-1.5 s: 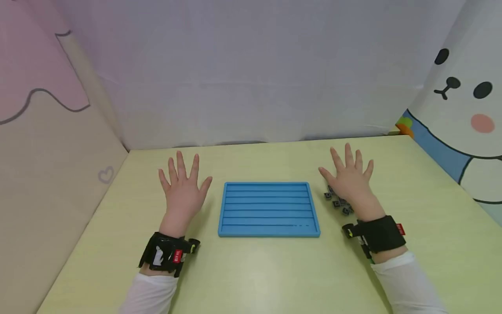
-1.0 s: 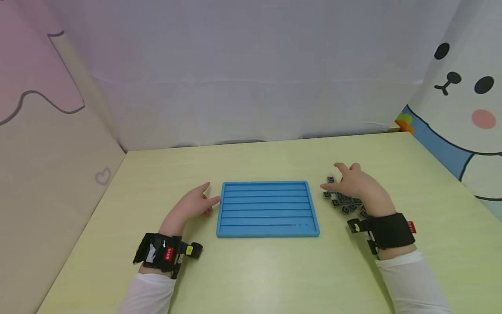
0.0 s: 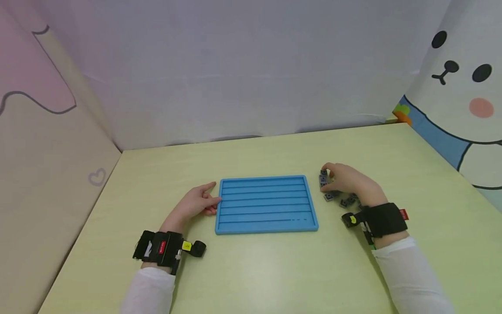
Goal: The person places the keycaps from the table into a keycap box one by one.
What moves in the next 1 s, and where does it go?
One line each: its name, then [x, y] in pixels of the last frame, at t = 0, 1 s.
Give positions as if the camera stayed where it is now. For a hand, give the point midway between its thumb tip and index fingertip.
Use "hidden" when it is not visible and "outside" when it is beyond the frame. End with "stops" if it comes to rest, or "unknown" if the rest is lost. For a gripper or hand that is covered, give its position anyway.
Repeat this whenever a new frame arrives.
small square gray keycap: [322, 180] [314, 168]
right hand: [319, 180] [311, 167]

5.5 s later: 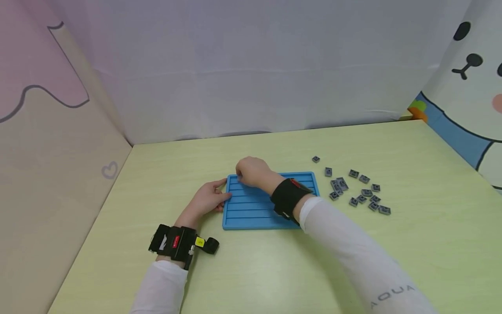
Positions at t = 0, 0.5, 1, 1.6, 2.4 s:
right hand: [238, 178] [233, 178] [231, 178] [233, 169] [275, 151]

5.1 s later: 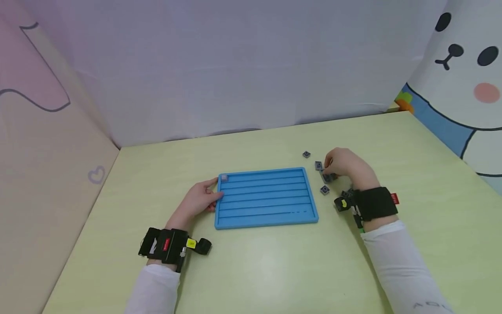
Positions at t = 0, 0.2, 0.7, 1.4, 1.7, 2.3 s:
long gray keycap: [333, 175] [330, 168] [317, 155] [311, 148] [308, 150] [307, 149]
right hand: [324, 171] [323, 162] [314, 152] [307, 146] [306, 151] [301, 151]

